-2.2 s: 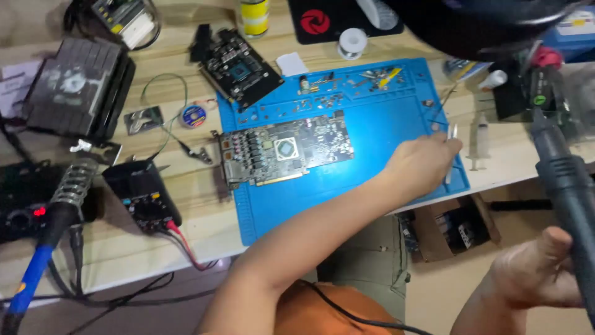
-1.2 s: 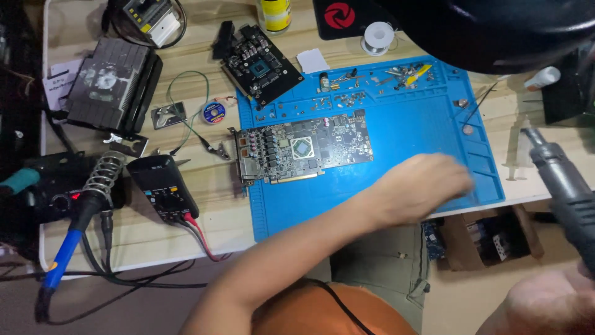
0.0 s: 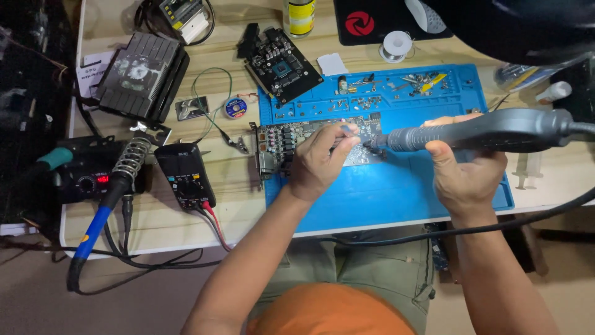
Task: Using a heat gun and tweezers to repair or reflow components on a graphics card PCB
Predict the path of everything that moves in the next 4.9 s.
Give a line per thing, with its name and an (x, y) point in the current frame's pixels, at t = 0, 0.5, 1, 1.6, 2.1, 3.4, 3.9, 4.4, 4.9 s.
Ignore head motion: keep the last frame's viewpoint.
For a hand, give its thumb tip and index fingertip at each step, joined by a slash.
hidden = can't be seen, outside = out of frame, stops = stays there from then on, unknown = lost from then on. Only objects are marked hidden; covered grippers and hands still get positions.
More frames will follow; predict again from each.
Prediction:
gray heat gun: (476, 133) (472, 130) (468, 129) (468, 130) (470, 125) (464, 125) stops
metal tweezers: (351, 134) (346, 137) (338, 136) (337, 136) (333, 131) stops
left hand: (355, 140)/(350, 136) (351, 144)/(345, 140) (343, 143)/(339, 130) (347, 145)/(339, 137) (341, 140)/(338, 132) stops
right hand: (430, 144)/(450, 124) (424, 142)/(443, 121) (425, 139)/(436, 125) (426, 140)/(433, 126) (428, 135)/(441, 120) stops

